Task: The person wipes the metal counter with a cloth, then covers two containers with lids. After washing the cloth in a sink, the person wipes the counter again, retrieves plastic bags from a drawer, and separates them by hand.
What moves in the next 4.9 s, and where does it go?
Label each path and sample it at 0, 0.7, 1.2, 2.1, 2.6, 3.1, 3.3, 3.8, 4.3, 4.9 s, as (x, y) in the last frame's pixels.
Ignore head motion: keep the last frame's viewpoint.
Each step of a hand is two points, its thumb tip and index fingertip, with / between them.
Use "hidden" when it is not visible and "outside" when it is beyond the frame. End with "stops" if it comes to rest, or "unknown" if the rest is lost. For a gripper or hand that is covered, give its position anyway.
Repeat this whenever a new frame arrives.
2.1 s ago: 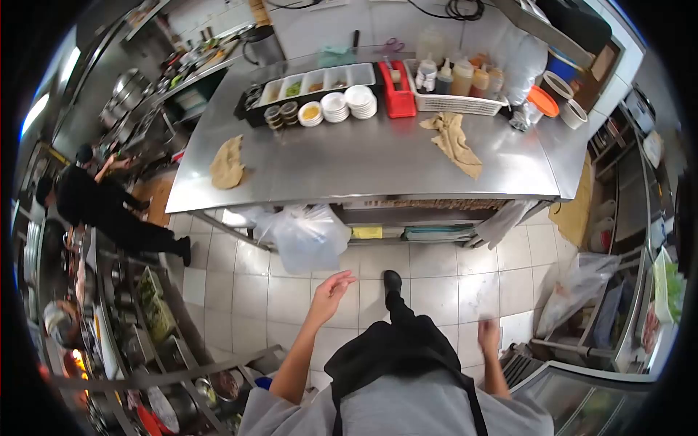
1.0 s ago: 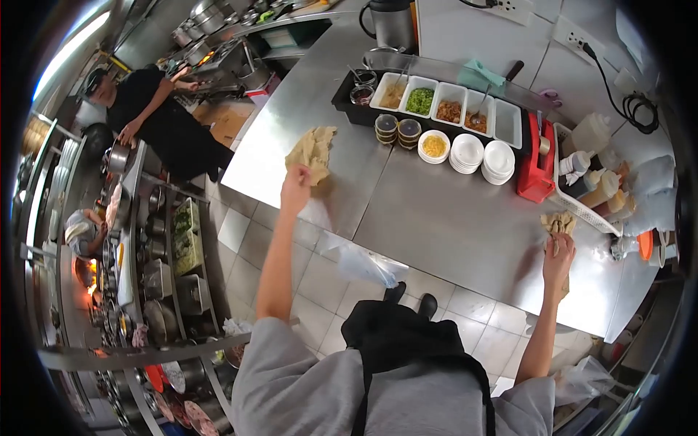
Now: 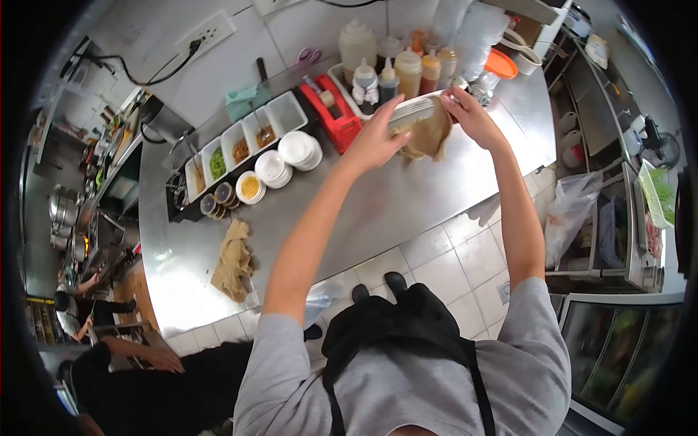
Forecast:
tan cloth: (426, 135) (559, 122) (485, 157) (372, 134) (354, 153) (337, 163) (330, 208) (326, 195) (348, 189) (348, 189)
tan cloth: (232, 262) (232, 262) (232, 262) (232, 251) (161, 335) (198, 288) (204, 283) (198, 291) (174, 285) (161, 211)
left hand: (408, 130)/(401, 99) (473, 140)/(477, 133) (381, 188)/(381, 185) (240, 257)/(219, 243) (161, 328)/(159, 324) (185, 282)/(184, 276) (194, 277)/(189, 271) (196, 283)/(190, 274) (173, 277)/(168, 267) (162, 195)/(155, 190)
right hand: (443, 95)/(441, 100) (599, 51)/(587, 50) (463, 190)/(462, 186) (413, 98)/(413, 90) (391, 126)/(392, 115) (361, 122)/(362, 104) (340, 186)/(335, 169) (315, 189)/(317, 166) (237, 240)/(241, 228) (250, 250)/(252, 237)

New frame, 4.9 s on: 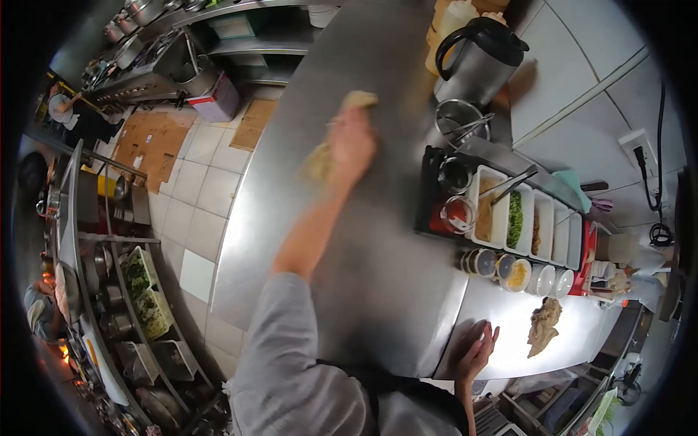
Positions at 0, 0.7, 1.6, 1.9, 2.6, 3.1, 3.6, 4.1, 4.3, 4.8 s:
tan cloth: (338, 140) (358, 169) (285, 118) (233, 311) (359, 336) (262, 374) (389, 374) (524, 363) (521, 330) (512, 374)
left hand: (370, 129)/(362, 108) (389, 171)/(391, 146) (297, 90)/(278, 92) (224, 263)/(223, 272) (271, 378)/(273, 347) (204, 407)/(198, 373) (433, 375)/(442, 357) (510, 316)/(507, 308) (527, 334)/(524, 325) (561, 334)/(567, 328)
right hand: (480, 339)/(487, 325) (481, 336)/(487, 325) (482, 336)/(489, 323) (483, 338)/(489, 323) (362, 314)/(360, 292) (262, 355)/(257, 355) (371, 384)/(362, 378) (501, 360)/(504, 354) (498, 324)/(500, 314) (489, 365)/(496, 355)

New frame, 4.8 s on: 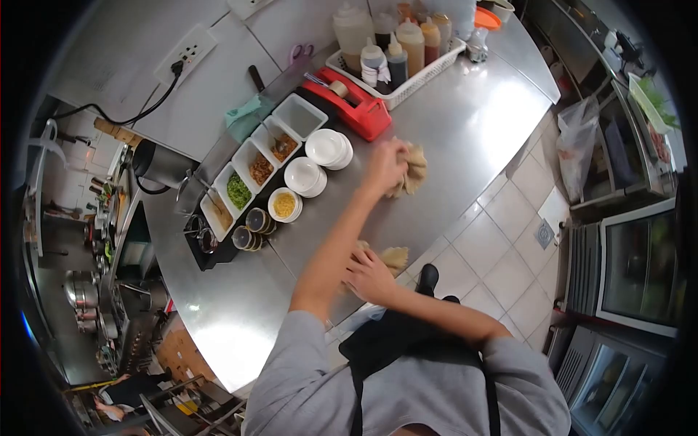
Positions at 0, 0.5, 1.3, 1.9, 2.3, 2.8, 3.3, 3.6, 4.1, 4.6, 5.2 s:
tan cloth: (409, 171) (277, 255) (300, 246) stops
tan cloth: (380, 259) (467, 148) (548, 116) (524, 96) (503, 119) (496, 80) (559, 69) (533, 69) stops
orange round lid: (486, 19) (486, 19) (486, 19) (486, 19) (486, 19) (486, 19) (486, 19) (486, 19) (505, 63) (518, 39) (534, 35)
small crumpled plastic bag: (477, 48) (477, 48) (477, 48) (477, 48) (477, 48) (473, 57) (446, 87) stops
left hand: (404, 160)/(403, 147) (270, 262)/(269, 246) (370, 208)/(367, 195) (391, 178)/(389, 167) (454, 91)/(453, 87) (491, 71)/(485, 60) (500, 79)/(493, 74) (512, 35)/(504, 34) (499, 61)/(497, 69) (515, 47)/(507, 49) outside
right hand: (350, 276)/(341, 265) (470, 155)/(464, 138) (546, 109)/(540, 105) (530, 93)/(529, 90) (516, 116)/(517, 106) (506, 69)/(502, 61) (562, 62)/(562, 58) (511, 25)/(511, 27) (524, 53)/(523, 56) (531, 29)/(530, 33) (547, 33)/(545, 35)

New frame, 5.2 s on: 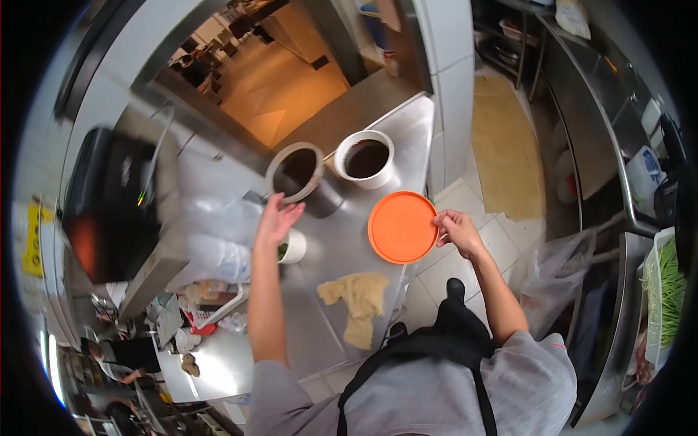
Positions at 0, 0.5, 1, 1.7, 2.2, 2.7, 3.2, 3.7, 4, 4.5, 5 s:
orange round lid: (404, 227) (457, 199) (467, 180) hidden hidden hidden hidden (426, 184) stops
tall plastic container of dark sauce: (302, 177) (302, 177) (302, 177) (302, 177) (309, 197) (325, 204) (465, 186) (439, 184) (424, 172) stops
left hand: (282, 192)/(283, 199) (294, 213)/(291, 218) (300, 220)/(307, 228) (269, 230)/(276, 226) (277, 215)/(284, 216) (287, 219)/(291, 223) (441, 205)/(439, 208) (431, 199)/(431, 200) (405, 185)/(407, 184) (402, 179)/(400, 179) (408, 191)/(404, 194)
right hand: (439, 216)/(435, 221) (485, 197)/(481, 200) (483, 187)/(480, 189) (442, 170)/(438, 171) (323, 165)/(330, 174) (350, 174)/(355, 181) (490, 152)/(489, 159) (449, 162)/(451, 166) (422, 149)/(424, 152) (422, 153)/(422, 152) (435, 173)/(424, 179)

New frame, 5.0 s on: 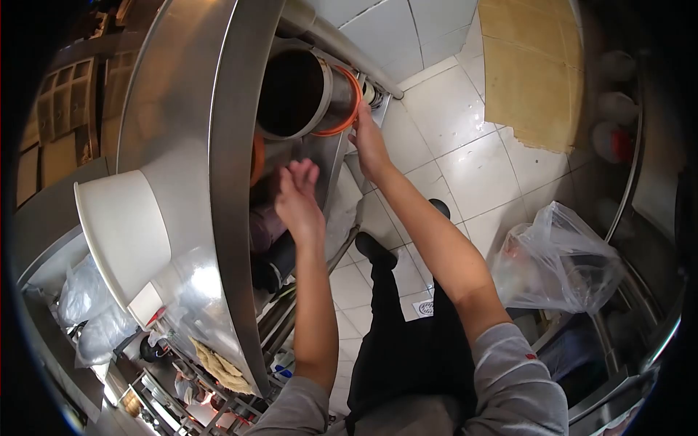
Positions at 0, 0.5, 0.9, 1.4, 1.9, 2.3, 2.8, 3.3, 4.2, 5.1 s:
white paper tub of dark sauce: (122, 238) (122, 238) (122, 238) (122, 238) (122, 238) (122, 238) (114, 233) (107, 284) (307, 191) hidden
left hand: (284, 167)/(286, 160) (298, 337)/(294, 317) (127, 344)/(125, 317) (301, 325)/(309, 301) (273, 278)/(276, 258) (277, 303)/(277, 285) (98, 293)/(107, 276) (94, 347)/(102, 347) (280, 296)/(276, 265) (303, 396)/(301, 385)

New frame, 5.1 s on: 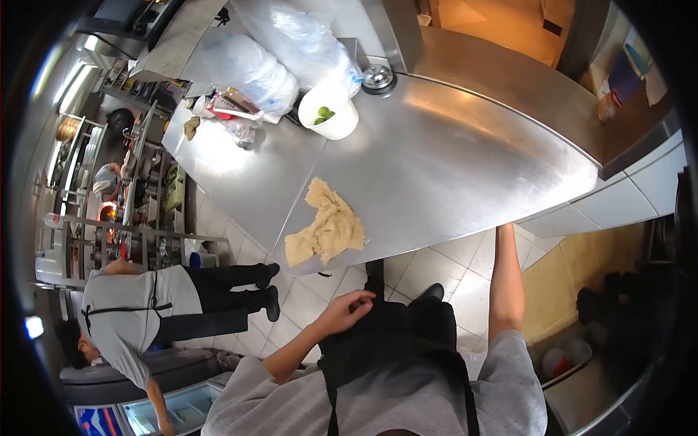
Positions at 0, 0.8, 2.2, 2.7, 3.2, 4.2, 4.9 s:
tan cloth: (326, 227) (355, 203) (523, 56) (451, 104) (487, 172) (250, 190) (201, 150)
left hand: (368, 304)/(371, 295) (323, 176)/(320, 155) (300, 165)/(299, 152) (306, 171)/(310, 156) (269, 223)/(275, 206) (199, 197)/(207, 189) (167, 161)/(169, 156)
right hand: (502, 180)/(499, 175) (351, 209)/(359, 188) (502, 43)/(517, 42) (446, 99)/(453, 87) (447, 173)/(475, 159) (236, 191)/(240, 168) (188, 148)/(190, 135)

